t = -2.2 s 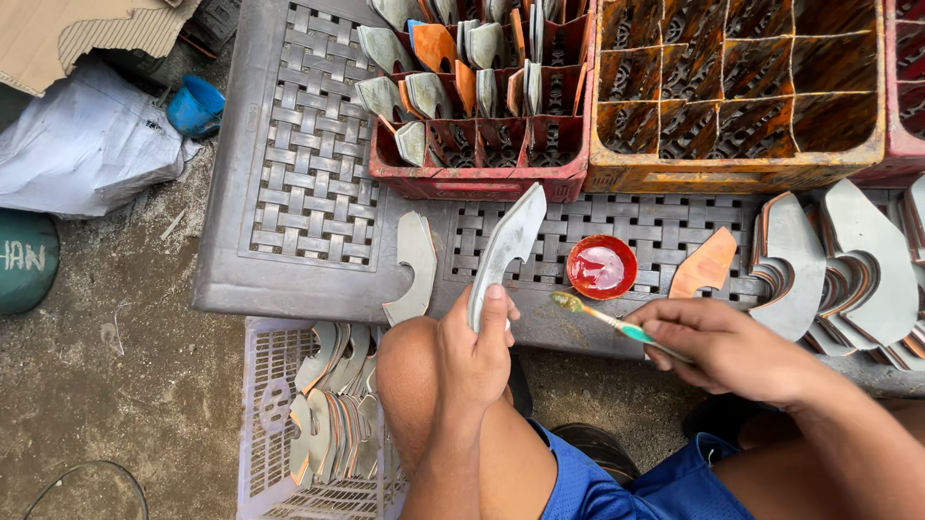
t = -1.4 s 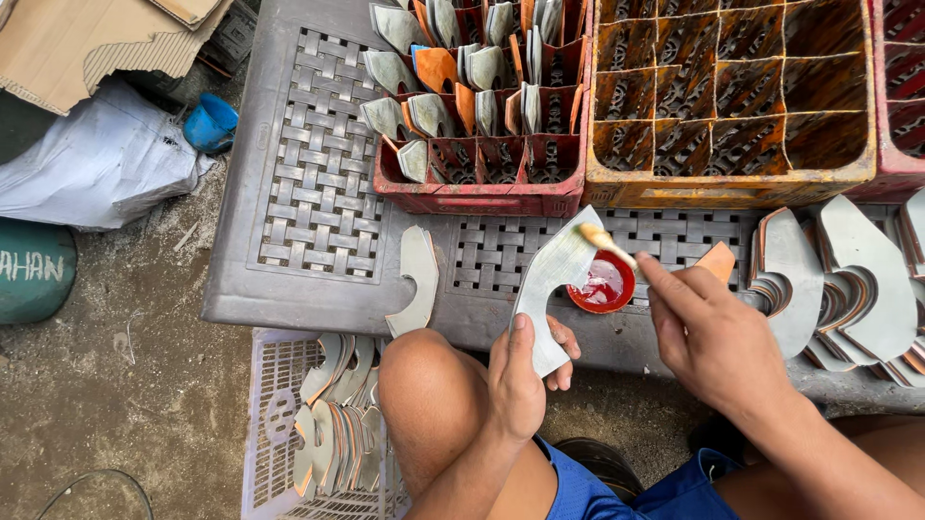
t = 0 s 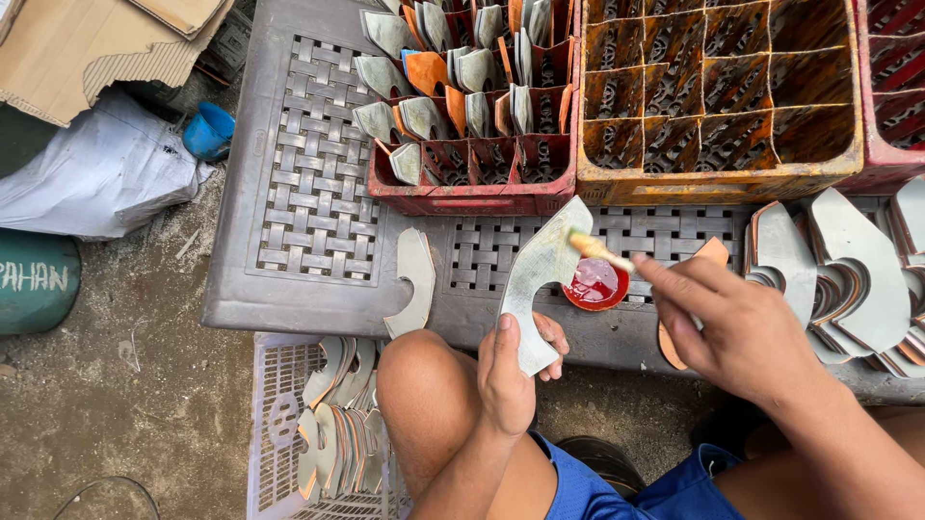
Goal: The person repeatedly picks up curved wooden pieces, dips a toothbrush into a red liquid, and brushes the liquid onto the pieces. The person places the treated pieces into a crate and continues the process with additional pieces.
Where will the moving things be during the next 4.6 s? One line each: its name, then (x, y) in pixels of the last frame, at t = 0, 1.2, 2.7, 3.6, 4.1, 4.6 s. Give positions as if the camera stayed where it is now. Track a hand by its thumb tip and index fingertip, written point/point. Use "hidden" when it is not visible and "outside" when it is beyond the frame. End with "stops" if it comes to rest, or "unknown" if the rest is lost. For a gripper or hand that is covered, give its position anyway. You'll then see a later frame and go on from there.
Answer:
green and white toothbrush: (624, 264) (601, 322) (592, 282) (695, 269) (691, 252) (675, 273)
bunch of grey curved pieces: (532, 274) (555, 287) (525, 269) (599, 298) (608, 307) (605, 309)
left hand: (500, 320)/(546, 336) (471, 337)/(558, 341) (478, 317)/(535, 327) (579, 359)/(557, 323) (584, 370)/(558, 334) (585, 370)/(556, 337)
right hand: (675, 312)/(648, 260) (653, 349)/(600, 306) (629, 311)/(609, 261) (756, 303)/(715, 257) (759, 311)/(712, 261) (719, 316)/(688, 270)

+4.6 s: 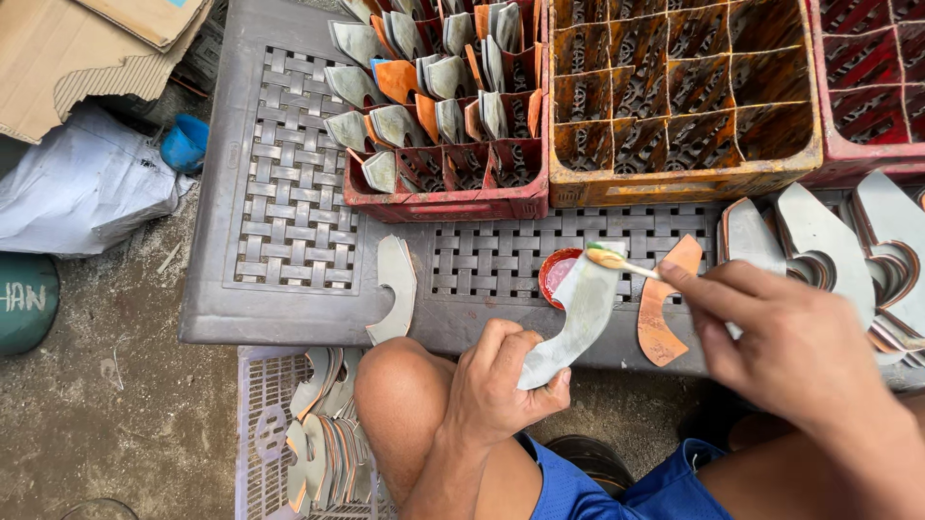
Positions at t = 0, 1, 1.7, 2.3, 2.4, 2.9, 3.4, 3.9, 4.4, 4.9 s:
green and white toothbrush: (650, 274) (670, 244) (590, 350) (574, 354) (585, 357) (630, 373) (651, 299) (590, 292) (591, 298) (620, 295)
bunch of grey curved pieces: (584, 312) (577, 303) (558, 293) (566, 298) (566, 295) (590, 344) (579, 305) (452, 295) (454, 293) (474, 306)
left hand: (566, 373)/(537, 341) (560, 365)/(530, 331) (540, 344)/(515, 320) (538, 349)/(474, 284) (539, 351)/(472, 285) (563, 374)/(528, 284) (621, 393)/(589, 296) (471, 315)/(464, 284) (478, 316)/(468, 280) (485, 327)/(492, 295)
right hand: (694, 316)/(663, 271) (720, 286)/(688, 236) (656, 374)/(605, 332) (635, 380)/(582, 337) (648, 379)/(597, 344) (617, 408)/(606, 351) (585, 360)/(630, 344) (599, 304)/(623, 292) (609, 309)/(632, 308) (662, 299)/(655, 319)

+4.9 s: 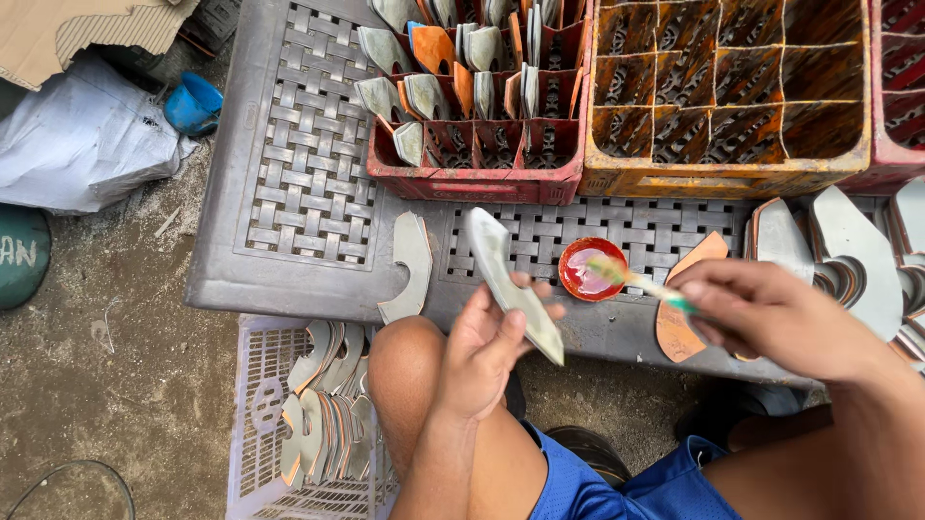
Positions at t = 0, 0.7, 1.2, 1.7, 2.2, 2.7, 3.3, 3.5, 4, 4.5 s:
green and white toothbrush: (653, 289) (648, 260) (626, 291) (655, 288) (661, 271) (631, 297) (641, 306) (679, 264) (676, 304) (658, 300)
bunch of grey curved pieces: (509, 289) (577, 349) (565, 346) (566, 341) (585, 351) (584, 349) (586, 304) (592, 298) (601, 318) (587, 299)
left hand: (520, 311)/(526, 279) (559, 380)/(597, 347) (555, 383)/(585, 338) (561, 385)/(588, 339) (571, 381)/(611, 346) (573, 385)/(607, 344) (562, 340)/(563, 298) (561, 341)/(564, 299) (551, 350)/(576, 311) (558, 342)/(562, 298)
right hand: (699, 296)/(687, 315) (676, 289)/(677, 269) (652, 310)/(651, 286) (674, 302)/(673, 280) (696, 308)/(697, 283) (650, 311)/(650, 287) (676, 329)/(676, 301) (706, 285)/(721, 271) (698, 321)/(705, 302) (690, 323)/(686, 301)

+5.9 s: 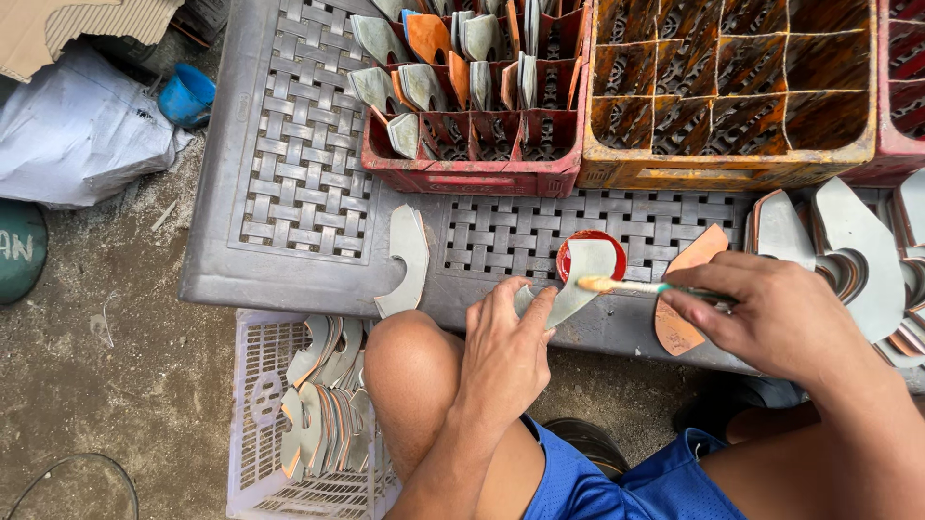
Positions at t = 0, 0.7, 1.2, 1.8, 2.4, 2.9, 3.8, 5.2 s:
green and white toothbrush: (647, 287) (625, 294) (612, 419) (520, 429) (493, 363) (471, 177) (680, 210) (673, 194)
bunch of grey curved pieces: (575, 290) (564, 288) (549, 305) (474, 307) (427, 288) (398, 172) (559, 254) (560, 273)
left hand: (548, 332)/(549, 288) (542, 331)/(540, 285) (544, 308)/(560, 298) (470, 314)/(507, 316) (407, 349)/(463, 293) (442, 303)/(478, 285) (501, 277)/(488, 267) (561, 317)/(551, 269)
right hand: (674, 303)/(683, 286) (656, 308)/(651, 285) (626, 405)/(573, 350) (551, 383)/(494, 348) (480, 333)/(457, 288) (460, 167)/(431, 124) (607, 258)/(605, 210) (595, 246)/(589, 209)

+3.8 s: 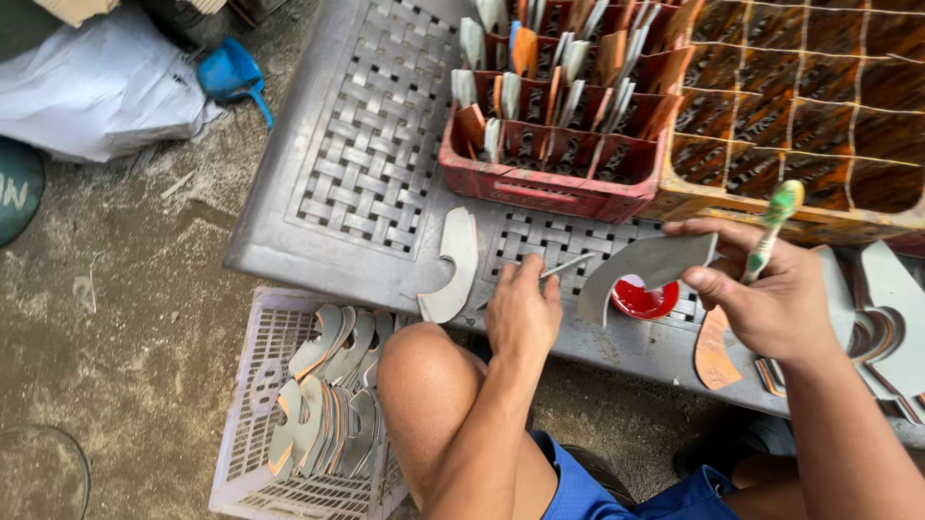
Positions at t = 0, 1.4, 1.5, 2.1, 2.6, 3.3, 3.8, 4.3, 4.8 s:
green and white toothbrush: (770, 234) (760, 221) (755, 225) (718, 244) (698, 241) (533, 146) (523, 151) (510, 125) (537, 134)
bunch of grey curved pieces: (642, 261) (637, 281) (637, 285) (627, 293) (614, 275) (516, 143) (512, 132) stops
left hand: (555, 283)/(542, 273) (633, 323)/(621, 278) (626, 316)/(615, 275) (615, 317)/(609, 278) (611, 331)/(543, 246) (576, 329)/(554, 297) (581, 341)/(561, 304) (590, 349)/(571, 313) (591, 357)/(568, 317)
right hand: (689, 271)/(689, 227) (676, 260)/(666, 226) (674, 267)/(663, 230) (651, 318)/(640, 251) (637, 291)/(628, 248) (515, 166)/(522, 118) (512, 160)/(520, 114) (500, 159)/(514, 110) (498, 203)/(548, 97)

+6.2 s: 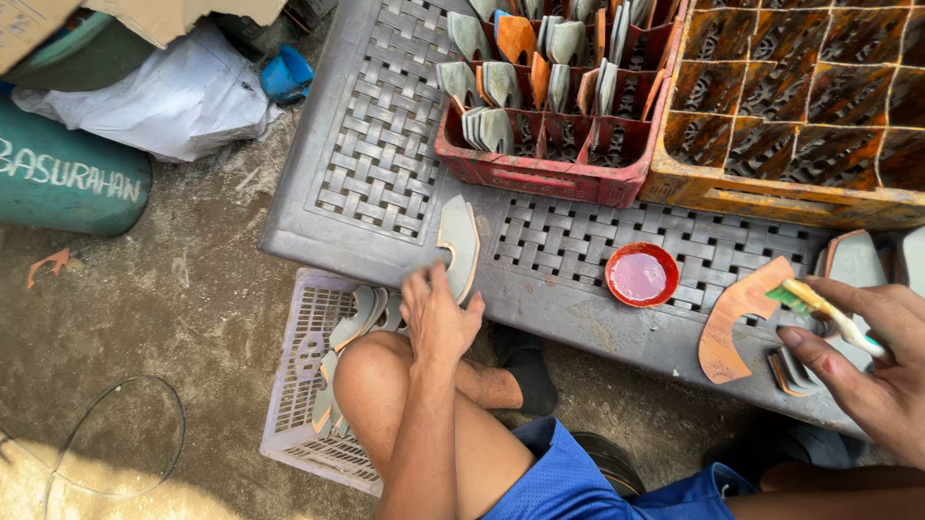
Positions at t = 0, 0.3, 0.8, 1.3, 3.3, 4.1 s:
green and white toothbrush: (835, 318) (837, 303) (863, 301) (703, 285) (741, 256) (687, 272)
orange curved piece: (730, 309) (730, 309) (734, 353) (548, 295) (551, 237) (658, 237)
left hand: (474, 299)/(438, 261) (652, 342)/(628, 332) (679, 383)/(650, 357) (534, 323)/(514, 314) (537, 282)/(548, 276) (630, 293)/(630, 292)
right hand: (793, 341)/(807, 288) (803, 338)/(835, 289) (856, 344)/(907, 311) (729, 313)/(738, 289) (761, 278)/(760, 256) (718, 309)/(708, 258)

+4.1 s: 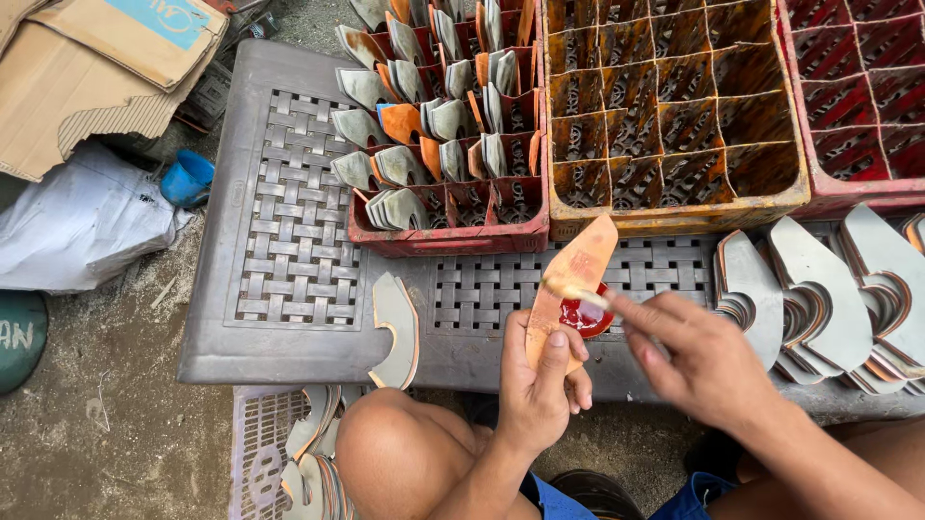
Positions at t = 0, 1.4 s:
green and white toothbrush: (604, 302) (654, 272)
right hand: (640, 331)/(617, 285) (687, 320)/(660, 278)

